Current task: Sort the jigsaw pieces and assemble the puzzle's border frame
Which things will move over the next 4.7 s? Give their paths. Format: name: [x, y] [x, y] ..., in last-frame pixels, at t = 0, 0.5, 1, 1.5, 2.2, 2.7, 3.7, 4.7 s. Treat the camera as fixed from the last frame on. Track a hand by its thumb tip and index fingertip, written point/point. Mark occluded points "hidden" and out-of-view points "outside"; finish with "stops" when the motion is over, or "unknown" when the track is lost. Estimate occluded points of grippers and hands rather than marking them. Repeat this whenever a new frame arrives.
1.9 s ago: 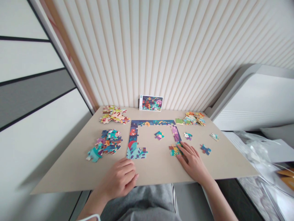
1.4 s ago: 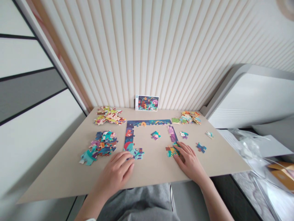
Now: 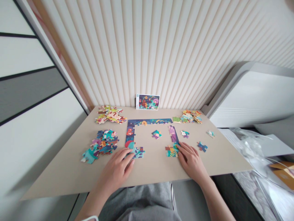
left hand: [132, 161]/[136, 155] [132, 160]/[135, 149] [127, 156]/[130, 151] stops
right hand: [180, 153]/[176, 146] [177, 154]/[176, 144] [177, 154]/[176, 144] [178, 153]/[175, 145] [181, 153]/[177, 149] [184, 149]/[181, 145] [185, 137]/[185, 134] [207, 137]/[209, 134]

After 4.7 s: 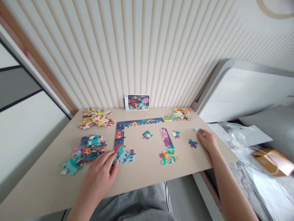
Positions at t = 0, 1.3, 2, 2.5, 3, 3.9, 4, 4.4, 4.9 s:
joined purple and teal border section: [169, 144] [169, 144] [169, 144] [169, 144] [169, 144] [166, 135] [165, 135] [167, 138] [168, 137]
pale teal and white puzzle piece: [198, 130] [191, 131] stops
left hand: [118, 162]/[118, 154] [118, 161]/[119, 154] [118, 162]/[119, 154] [117, 162]/[119, 154] [118, 161]/[119, 154] [120, 165]/[124, 156] stops
right hand: [197, 133]/[199, 130] [191, 150]/[192, 142] [193, 149]/[193, 141] [194, 149]/[192, 142] [195, 149]/[192, 142] [162, 145]/[158, 137] [164, 144]/[160, 137] [167, 132]/[162, 129] [166, 127]/[160, 122]

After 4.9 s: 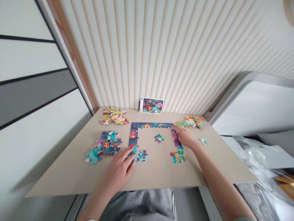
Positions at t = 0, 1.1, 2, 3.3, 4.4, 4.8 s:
teal and purple edge piece with pink flower: [159, 138] [159, 138] [159, 138] [159, 138] [154, 145] [154, 148]
right hand: [178, 133]/[171, 127] [174, 136]/[174, 135] [174, 134]/[174, 131] [179, 150]/[176, 143] [158, 149]/[152, 146] [155, 154]/[152, 149]

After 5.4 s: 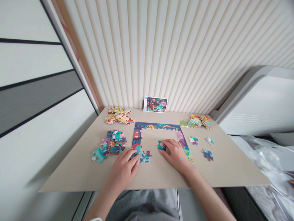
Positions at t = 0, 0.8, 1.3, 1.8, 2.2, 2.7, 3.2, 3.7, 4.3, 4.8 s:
teal and purple edge piece with pink flower: [162, 145] [160, 148] [159, 151] [154, 156] [163, 143] [163, 143] [163, 143] [162, 146] [159, 149] [160, 148]
right hand: [162, 150]/[160, 143] [160, 155]/[160, 149] [162, 157]/[157, 145] [158, 161]/[153, 157] [168, 145]/[165, 142] [207, 153]/[206, 150] [186, 154]/[182, 150] [168, 150]/[160, 148] [163, 156]/[156, 152] [166, 154]/[160, 144]

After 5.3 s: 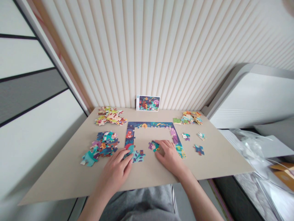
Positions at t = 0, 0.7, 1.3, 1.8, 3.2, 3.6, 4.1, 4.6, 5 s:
teal and purple edge piece with pink flower: [154, 146] [153, 158] [155, 159] [166, 154] [160, 148] [157, 145] [157, 145] [157, 145] [160, 153]
pale teal and white puzzle piece: [201, 136] [201, 136] [201, 136] [201, 136] [201, 136] [202, 135] [199, 136] [168, 146] [169, 148]
left hand: [130, 160]/[135, 155] [131, 161]/[135, 155] [153, 164]/[158, 150] [167, 159]/[168, 150] [160, 151]/[163, 146] [163, 159]/[166, 156] [163, 160]/[165, 159] [159, 157]/[162, 149] [159, 157]/[161, 155]
right hand: [158, 151]/[155, 141] [184, 156]/[179, 149] [185, 152]/[181, 149] [185, 152]/[180, 148] [183, 153]/[179, 150] [201, 141]/[202, 137] [199, 139]/[200, 134] [171, 150]/[168, 142] [175, 152]/[171, 143]

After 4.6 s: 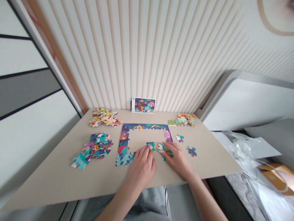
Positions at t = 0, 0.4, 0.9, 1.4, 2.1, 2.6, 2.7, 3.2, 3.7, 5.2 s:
teal and purple edge piece with pink flower: [150, 147] [153, 155] [153, 154] [154, 156] [157, 159] stops
pale teal and white puzzle piece: [161, 147] [162, 149] [159, 152] [166, 151] [170, 150] [176, 149] [176, 149] [177, 147] [174, 148] [174, 148]
left hand: [152, 159]/[155, 151] [152, 158]/[155, 157] [152, 159]/[155, 153] [150, 159]/[157, 154] [154, 161]/[157, 158] [150, 161]/[157, 156] [150, 160]/[158, 156] [161, 183]/[164, 177] [123, 163]/[128, 157] [126, 165]/[129, 158]
right hand: [164, 152]/[162, 143] [168, 153]/[165, 144] [159, 159]/[159, 148] [173, 154]/[167, 149] [177, 154]/[171, 152] [179, 151]/[176, 146] [179, 150]/[177, 146] [178, 151]/[176, 146] [164, 164]/[160, 156] [182, 139]/[182, 136]

